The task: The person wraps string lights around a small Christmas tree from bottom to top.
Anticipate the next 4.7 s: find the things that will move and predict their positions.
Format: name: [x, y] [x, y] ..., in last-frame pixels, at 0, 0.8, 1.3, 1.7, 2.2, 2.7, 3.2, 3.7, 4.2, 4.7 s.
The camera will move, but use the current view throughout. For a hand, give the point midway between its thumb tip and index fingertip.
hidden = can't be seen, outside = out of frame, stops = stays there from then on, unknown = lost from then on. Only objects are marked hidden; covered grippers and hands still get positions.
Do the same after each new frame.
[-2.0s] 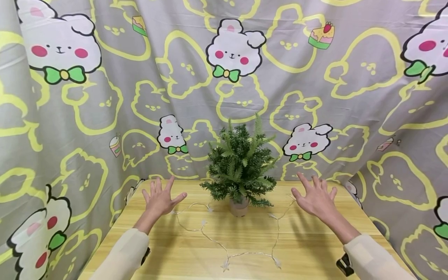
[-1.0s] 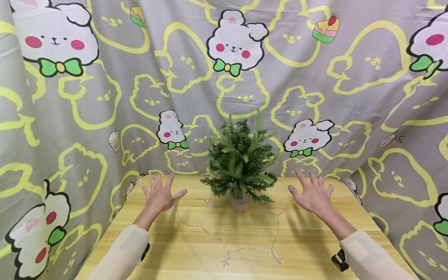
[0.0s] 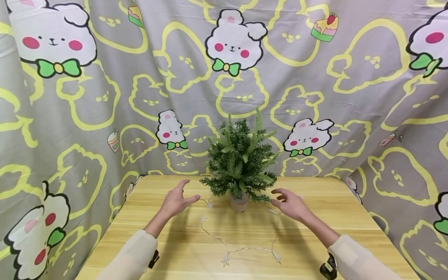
white star string lights: [228, 251] [228, 251] [228, 251] [228, 251] [228, 251] [230, 242] [238, 222] [244, 215] [248, 203] [257, 196]
left hand: [192, 189] [195, 219] [196, 227] [193, 229] [194, 231] [192, 227] [190, 218] [191, 213] [189, 211] [173, 203]
right hand: [273, 199] [259, 230] [257, 244] [256, 250] [258, 252] [262, 248] [274, 230] [280, 221] [284, 205] [297, 198]

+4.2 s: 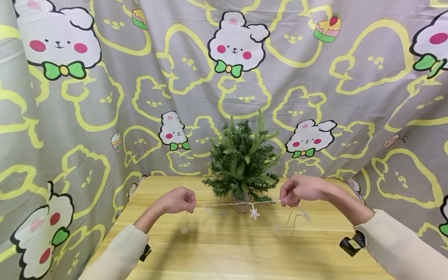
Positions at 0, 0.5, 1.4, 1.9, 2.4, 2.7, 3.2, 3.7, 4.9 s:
white star string lights: [251, 204] [259, 197] [263, 192] [268, 189] [270, 187] [271, 185] [266, 191] [268, 200] [277, 168]
left hand: [191, 211] [176, 203] [172, 176] [172, 183] [165, 173] [166, 158] [174, 158] [186, 147] [180, 157]
right hand: [286, 207] [299, 199] [304, 201] [310, 195] [312, 195] [313, 196] [307, 200] [307, 204] [332, 165]

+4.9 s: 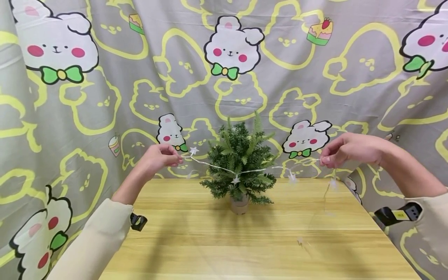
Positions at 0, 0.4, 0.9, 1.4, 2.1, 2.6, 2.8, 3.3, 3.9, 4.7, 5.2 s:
white star string lights: [273, 167] [279, 158] [265, 189] [273, 189] [285, 191] [295, 195] [299, 194] [305, 196] [308, 198] [304, 197] [302, 194]
left hand: [178, 159] [182, 164] [204, 175] [222, 175] [241, 177] [251, 177] [252, 177] [253, 178] [255, 178] [252, 183] [251, 185]
right hand: [327, 164] [330, 147] [326, 138] [325, 139] [328, 141] [329, 141] [329, 141] [329, 142] [329, 142] [324, 144] [323, 145]

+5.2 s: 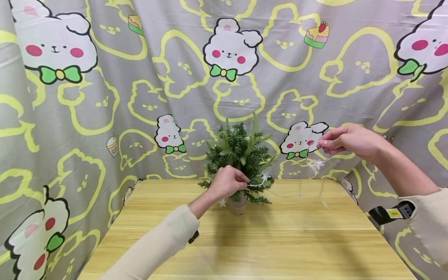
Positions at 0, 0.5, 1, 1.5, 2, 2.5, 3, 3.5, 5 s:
white star string lights: [300, 194] [300, 189] [301, 190] [300, 188] [300, 180] [301, 171] [281, 156] [281, 154] [274, 155]
left hand: [249, 186] [252, 188] [277, 171] [293, 149] [300, 153] [294, 143] [286, 121] [297, 119] [278, 91]
right hand: [320, 146] [318, 144] [313, 145] [307, 147] [305, 149] [306, 155] [307, 149] [310, 147] [309, 140]

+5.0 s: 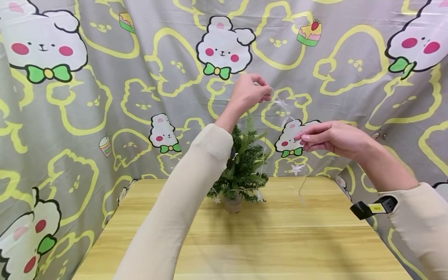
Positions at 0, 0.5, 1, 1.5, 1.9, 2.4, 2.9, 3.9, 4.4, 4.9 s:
left hand: [270, 90] [253, 101] [238, 107] [225, 108] [223, 120] [223, 119] [240, 106] [272, 134] [268, 134] [257, 112]
right hand: [302, 138] [297, 146] [295, 151] [296, 149] [297, 152] [294, 151] [290, 150] [290, 147] [289, 148] [291, 153]

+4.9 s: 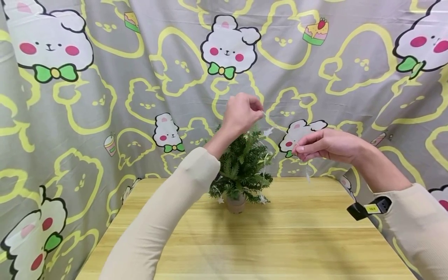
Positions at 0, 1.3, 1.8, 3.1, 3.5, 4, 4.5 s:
white star string lights: [267, 152] [267, 154] [267, 154] [266, 156] [266, 154] [265, 154] [242, 151]
left hand: [263, 111] [223, 98] [213, 103] [195, 117] [193, 113] [188, 114] [189, 132]
right hand: [297, 153] [295, 158] [283, 150] [262, 140] [259, 134] [254, 134] [250, 157]

